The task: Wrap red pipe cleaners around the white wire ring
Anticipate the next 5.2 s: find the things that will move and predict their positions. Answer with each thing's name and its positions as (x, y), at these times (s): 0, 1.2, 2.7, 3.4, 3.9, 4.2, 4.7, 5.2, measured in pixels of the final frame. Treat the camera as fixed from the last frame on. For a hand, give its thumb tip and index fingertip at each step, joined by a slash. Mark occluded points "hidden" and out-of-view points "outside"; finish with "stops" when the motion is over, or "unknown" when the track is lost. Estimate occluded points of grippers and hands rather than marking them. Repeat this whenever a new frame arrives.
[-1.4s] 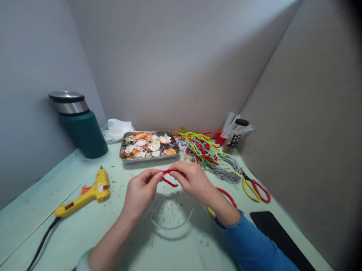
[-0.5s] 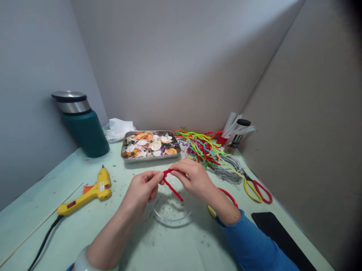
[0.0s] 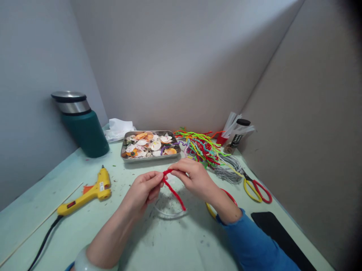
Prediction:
white wire ring: (170, 216) (167, 218) (176, 234) (175, 231) (175, 229) (177, 224) stops
red pipe cleaner: (166, 177) (167, 179) (178, 184) (170, 171) stops
left hand: (165, 174)/(161, 185) (164, 171)/(162, 172) (174, 182)/(170, 186) (165, 171)/(163, 170) (164, 172)/(162, 168) (168, 172)/(165, 174) (165, 174)/(160, 179) (165, 174)/(161, 178)
right hand: (171, 172)/(168, 173) (172, 178)/(165, 181) (172, 178)/(176, 181) (168, 174)/(166, 171) (166, 174)/(167, 170) (167, 174)/(167, 172) stops

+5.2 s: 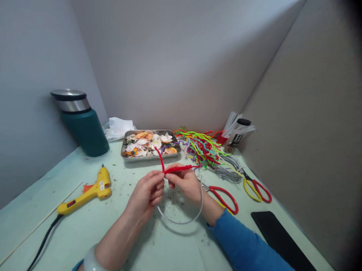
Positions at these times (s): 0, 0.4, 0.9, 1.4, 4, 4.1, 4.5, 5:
white wire ring: (180, 223) (182, 227) (180, 222) (178, 225) (173, 229) (172, 232) (163, 239) (164, 246)

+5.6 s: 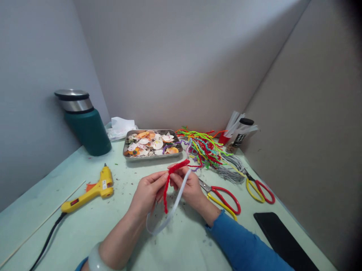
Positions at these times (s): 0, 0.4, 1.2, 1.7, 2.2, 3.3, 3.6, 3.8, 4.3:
white wire ring: (162, 227) (174, 237) (178, 233) (180, 231) (180, 232) (177, 237) (179, 223) (178, 226) (177, 233)
left hand: (173, 174)/(174, 175) (173, 175)/(175, 171) (170, 175)/(171, 169) (169, 175)/(170, 173) (170, 172)/(169, 177) (169, 174)/(164, 182) (169, 171)/(167, 179) (169, 170)/(166, 178) (167, 173)/(160, 183)

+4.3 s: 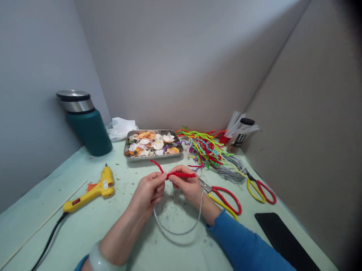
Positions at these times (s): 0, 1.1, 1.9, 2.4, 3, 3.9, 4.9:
left hand: (168, 173)/(161, 183) (169, 172)/(163, 182) (169, 175)/(168, 173) (170, 176)/(171, 171) (170, 175)/(173, 173) (168, 173)/(167, 174) (171, 174)/(172, 177)

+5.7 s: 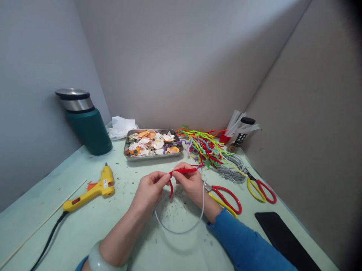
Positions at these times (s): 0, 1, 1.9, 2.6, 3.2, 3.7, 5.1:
white wire ring: (180, 233) (182, 233) (184, 229) (183, 232) (182, 234) (184, 234) (180, 225)
left hand: (173, 173)/(171, 181) (171, 174)/(170, 185) (177, 181)/(177, 180) (171, 175)/(171, 179) (171, 173)/(170, 185) (171, 174)/(170, 185) (166, 173)/(168, 179)

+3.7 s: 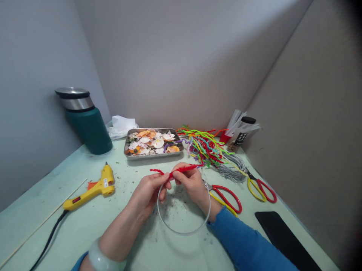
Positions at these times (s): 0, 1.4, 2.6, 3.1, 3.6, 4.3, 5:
white wire ring: (184, 233) (180, 224) (182, 229) (181, 232) stops
left hand: (171, 173)/(170, 184) (167, 172)/(168, 178) (168, 173)/(171, 172) (169, 174)/(171, 177) (171, 174)/(170, 181) (173, 173)/(171, 181) (172, 173)/(171, 187)

